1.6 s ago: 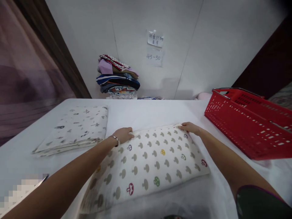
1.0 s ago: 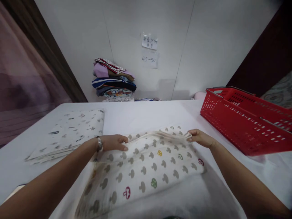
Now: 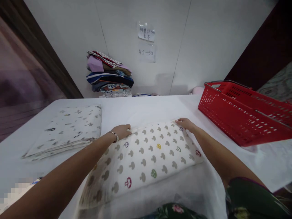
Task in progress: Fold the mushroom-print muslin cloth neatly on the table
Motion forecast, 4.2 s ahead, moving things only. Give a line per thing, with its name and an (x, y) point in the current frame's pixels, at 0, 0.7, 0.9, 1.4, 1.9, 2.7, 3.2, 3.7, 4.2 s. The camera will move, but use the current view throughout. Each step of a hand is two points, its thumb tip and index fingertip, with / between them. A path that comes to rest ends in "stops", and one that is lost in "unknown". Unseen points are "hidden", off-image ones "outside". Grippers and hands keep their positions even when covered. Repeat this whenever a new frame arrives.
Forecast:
white mushroom-print muslin cloth: (145, 155) (144, 151) (147, 152) (153, 155) (154, 153) (154, 166) (153, 166) (153, 164) (151, 160)
left hand: (130, 133)/(130, 131) (131, 132)/(129, 130) (131, 132)/(129, 130) (130, 132)/(129, 129) (128, 134)/(126, 127) (97, 191)/(92, 193) (96, 196)/(88, 173) (90, 190)/(91, 178) (95, 191)/(92, 178)
right hand: (175, 122)/(177, 123) (195, 157)/(192, 140) (204, 160)/(198, 144) (205, 163)/(200, 148) (150, 192)/(138, 189) (136, 201)/(128, 183) (137, 205)/(128, 183) (125, 170)/(124, 151) (112, 154)/(113, 140)

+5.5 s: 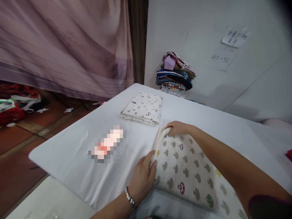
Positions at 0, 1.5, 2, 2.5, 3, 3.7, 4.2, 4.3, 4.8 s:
white mushroom-print muslin cloth: (208, 176) (203, 173) (198, 166) (198, 168) (197, 166) (201, 170) (198, 167) stops
left hand: (154, 164)/(155, 152) (154, 158)/(152, 150) (180, 134)/(180, 133) (179, 129)/(178, 129) (177, 128)/(179, 125) (179, 135)/(180, 134) (177, 129)/(179, 129) (178, 129)/(179, 129) (179, 131)/(184, 128)
right hand: (170, 135)/(166, 131) (208, 148)/(205, 140) (205, 140)/(201, 140) (204, 140)/(203, 141) (203, 136)/(200, 134) (208, 144)/(202, 143) (203, 137)/(200, 138) (203, 137)/(200, 138) (203, 138)/(199, 136)

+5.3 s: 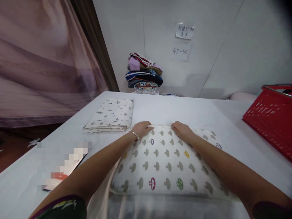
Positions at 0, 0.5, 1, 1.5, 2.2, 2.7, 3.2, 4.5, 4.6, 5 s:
white mushroom-print muslin cloth: (173, 159) (169, 158) (168, 156) (169, 157) (174, 156) (175, 159) (208, 172) (211, 174) stops
left hand: (152, 128)/(151, 127) (152, 127)/(150, 127) (155, 126)/(150, 128) (156, 127)/(152, 127) (142, 131)/(140, 127) (131, 150)/(126, 145) (149, 169)/(145, 157) (154, 151)/(153, 148) (155, 151)/(154, 146) (153, 149)/(154, 145)
right hand: (172, 127)/(171, 128) (194, 130)/(196, 128) (210, 129)/(210, 127) (212, 130)/(212, 126) (227, 161)/(231, 155) (236, 171)/(236, 160) (253, 163)/(252, 151) (175, 140)/(171, 138) (175, 140)/(172, 139) (174, 137)/(171, 137)

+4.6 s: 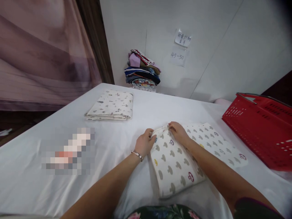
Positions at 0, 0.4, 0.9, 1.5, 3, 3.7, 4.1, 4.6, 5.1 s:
white mushroom-print muslin cloth: (197, 153) (198, 153) (195, 151) (191, 152) (187, 153) (187, 153) (187, 153) (189, 154) (194, 152)
right hand: (171, 129)/(168, 129) (170, 127)/(167, 127) (167, 127)/(165, 127) (187, 123)/(184, 123) (203, 125)/(199, 125) (203, 122)/(200, 121) (207, 124)/(207, 125) (201, 125)/(201, 122) (186, 135)/(185, 128)

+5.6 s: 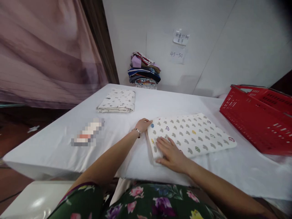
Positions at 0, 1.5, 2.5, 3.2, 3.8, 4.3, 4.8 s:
white mushroom-print muslin cloth: (188, 134) (166, 129) hidden (193, 132) (187, 130) stops
right hand: (158, 160)/(155, 141) (208, 128)/(208, 133) unknown

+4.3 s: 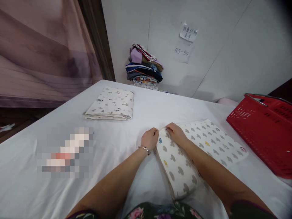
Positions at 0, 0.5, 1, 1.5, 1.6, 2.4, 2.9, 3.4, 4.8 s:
left hand: (157, 132)/(159, 133) (160, 132)/(159, 134) (159, 132)/(158, 134) (158, 132)/(158, 134) (158, 132)/(157, 135) (158, 131)/(157, 135) (158, 131)/(157, 135) (158, 131)/(157, 135) (163, 135)/(163, 136)
right hand: (169, 129)/(165, 129) (168, 129)/(164, 125) (187, 126)/(184, 125) (186, 123)/(184, 124) (185, 123)/(183, 123) (194, 124)/(191, 123) (198, 123)/(195, 123) stops

